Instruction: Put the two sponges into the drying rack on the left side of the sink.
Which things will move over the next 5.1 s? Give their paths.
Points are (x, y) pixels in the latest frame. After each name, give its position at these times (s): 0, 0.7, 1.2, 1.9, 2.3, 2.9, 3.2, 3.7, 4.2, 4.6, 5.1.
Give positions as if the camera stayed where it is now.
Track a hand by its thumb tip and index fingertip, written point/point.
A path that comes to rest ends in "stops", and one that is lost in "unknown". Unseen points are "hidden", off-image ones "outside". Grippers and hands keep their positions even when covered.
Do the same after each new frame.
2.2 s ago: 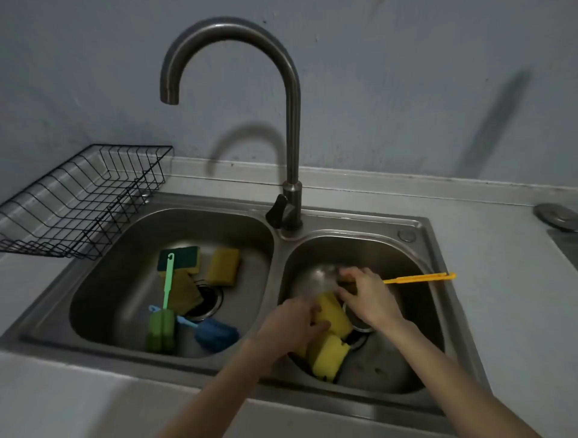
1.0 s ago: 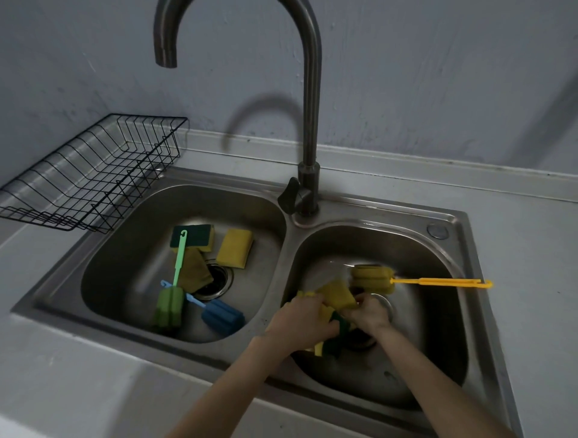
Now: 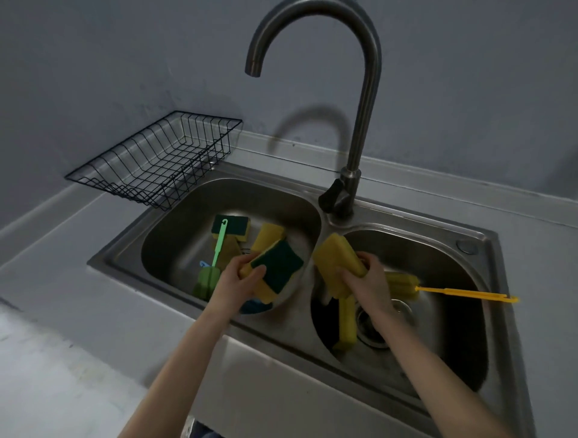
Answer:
yellow sponge with green scouring pad: (273, 269) (192, 204) (139, 163) (154, 144) (169, 140) (186, 144) (188, 142) stops
yellow sponge with green scouring pad: (339, 264) (259, 207) (204, 167) (204, 140) (207, 130) (211, 126) (212, 126) (210, 127) (192, 131) (173, 142) (178, 151)
left hand: (262, 266)/(259, 254) (170, 200)/(176, 188) (114, 151)/(125, 146) (137, 137)/(142, 137) (160, 135)/(163, 142) (184, 139)/(184, 146) (188, 138)/(186, 146) (192, 138)/(190, 145) (165, 126)/(168, 134) (151, 117)/(161, 134) (156, 139)/(158, 140)
right hand: (337, 267)/(355, 251) (258, 206)/(274, 192) (202, 163)/(223, 153) (199, 133)/(217, 126) (201, 123)/(217, 116) (203, 118)/(218, 109) (204, 118)/(218, 109) (199, 120)/(212, 108) (185, 129)/(190, 108) (164, 140)/(165, 120) (175, 149)/(171, 131)

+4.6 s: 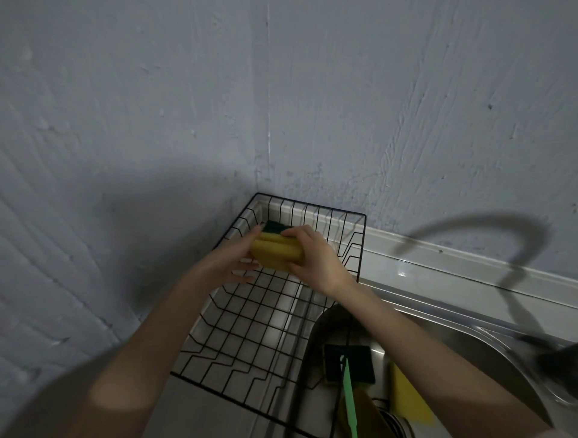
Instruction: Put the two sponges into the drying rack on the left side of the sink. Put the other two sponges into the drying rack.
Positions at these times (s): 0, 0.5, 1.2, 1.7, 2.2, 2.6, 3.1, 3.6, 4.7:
yellow sponge with green scouring pad: (276, 251) (273, 255) (270, 262) (272, 261) (262, 259) stops
left hand: (263, 227)/(265, 243) (254, 249)/(247, 243) (259, 262)/(246, 252) (264, 263)/(246, 247) (325, 280)/(311, 246) (440, 357)/(421, 323) outside outside outside
right hand: (283, 263)/(281, 230) (292, 270)/(280, 240) (290, 264)/(280, 249) (288, 266)/(277, 246) (360, 294)/(352, 254) (488, 389)/(471, 344) outside outside outside

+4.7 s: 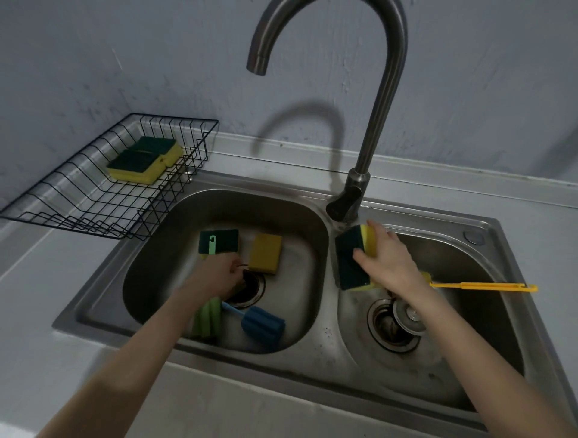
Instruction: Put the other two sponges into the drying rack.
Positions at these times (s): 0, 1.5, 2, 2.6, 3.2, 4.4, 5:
yellow sponge with green scouring pad: (356, 257) (289, 244) (291, 243) (233, 229) (163, 143) (105, 184) (114, 181)
yellow sponge with green scouring pad: (266, 253) (267, 257) (264, 239) (206, 225) (116, 140) (46, 155) (59, 161)
left hand: (240, 265)/(241, 260) (260, 258)/(254, 257) (262, 244)/(250, 232) (207, 229)/(201, 211) (115, 147)/(105, 127) (42, 158)/(33, 143) (55, 167)/(54, 146)
right hand: (347, 247)/(363, 213) (288, 239)/(302, 213) (289, 235)/(305, 210) (239, 219)/(256, 198) (152, 134)/(182, 116) (101, 195)/(109, 160) (86, 173)/(90, 128)

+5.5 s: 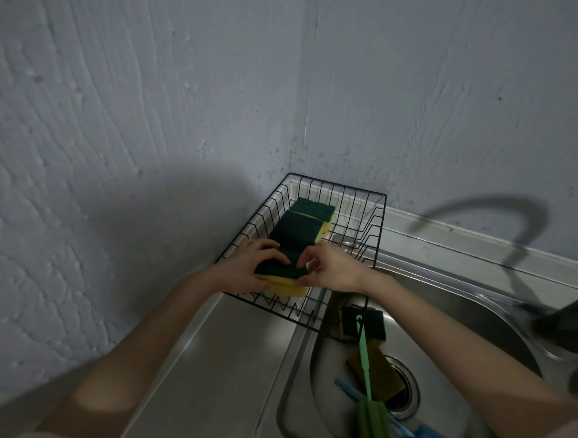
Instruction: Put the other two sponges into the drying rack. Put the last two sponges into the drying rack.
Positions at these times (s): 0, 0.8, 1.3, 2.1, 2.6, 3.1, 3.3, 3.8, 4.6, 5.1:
yellow sponge with green scouring pad: (283, 272) (274, 282) (282, 283) stops
yellow sponge with green scouring pad: (363, 324) (363, 324) (363, 324) (363, 324) (363, 324) (362, 322) (360, 322) (373, 321) (421, 310) (450, 293)
yellow sponge with green scouring pad: (376, 371) (376, 371) (376, 371) (376, 371) (376, 371) (380, 363) (380, 363) (379, 361) (409, 333) (441, 315)
left hand: (273, 283)/(289, 257) (262, 275)/(279, 262) (302, 261)/(308, 250) (435, 351)/(426, 345) (414, 373)/(399, 353) (397, 392)/(380, 339) (392, 388)/(379, 338) (391, 385)/(379, 341) (419, 354)/(381, 299) (452, 336)/(410, 282)
right hand: (295, 280)/(296, 263) (283, 291)/(279, 285) (323, 270)/(310, 255) (455, 344)/(438, 324) (418, 336)/(406, 318) (377, 333)/(377, 302) (375, 333)/(375, 301) (385, 340)/(390, 316) (428, 327)/(445, 314) (460, 305)/(468, 296)

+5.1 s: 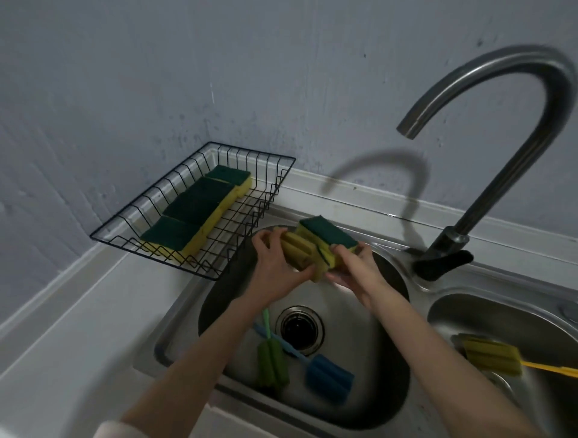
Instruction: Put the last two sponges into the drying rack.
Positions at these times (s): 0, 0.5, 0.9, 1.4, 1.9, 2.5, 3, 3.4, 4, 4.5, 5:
yellow sponge with green scouring pad: (327, 238) (285, 188) (239, 180) (206, 173) (224, 160) stops
yellow sponge with green scouring pad: (303, 252) (258, 214) (211, 211) (176, 204) (174, 201) (184, 192) (187, 186) (204, 174) (212, 177) stops
left hand: (315, 269)/(287, 228) (270, 228)/(248, 187) (220, 225)/(202, 196) (184, 224)/(160, 198) (187, 213)/(164, 189) (196, 204)/(175, 182) (201, 196)/(180, 175) (220, 183)/(196, 166) (218, 191)/(199, 170) (216, 191)/(198, 169) (217, 189)/(194, 163)
right hand: (329, 246)/(344, 240) (290, 200)/(308, 187) (239, 188)/(268, 175) (205, 182)/(235, 167) (223, 171)/(249, 156) (230, 168)/(251, 153) (231, 166)/(255, 156) (220, 166)/(230, 170) (227, 173)/(241, 171) (226, 170)/(239, 166) (227, 169)/(239, 164)

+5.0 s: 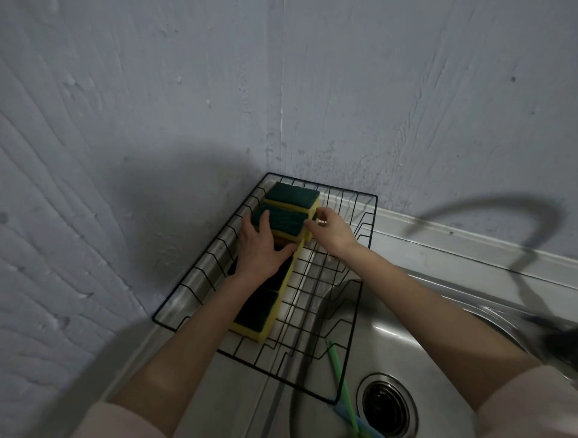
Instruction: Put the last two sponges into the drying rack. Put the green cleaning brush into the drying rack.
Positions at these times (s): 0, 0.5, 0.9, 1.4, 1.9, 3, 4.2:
green sponge-head cleaning brush: (343, 391) (343, 391) (343, 391) (343, 391) (332, 407) (357, 368) (350, 209)
left hand: (293, 242)/(262, 207) (337, 253)/(332, 240) (422, 305)/(422, 301) (409, 384)/(403, 369) (352, 413)/(341, 412) (380, 375)/(374, 375) (385, 227)/(375, 226)
right hand: (306, 217)/(315, 206) (369, 243)/(362, 232) (449, 302)/(437, 290) (424, 370)/(413, 356) (380, 420)/(377, 412) (390, 417)/(384, 404) (400, 280)/(387, 257)

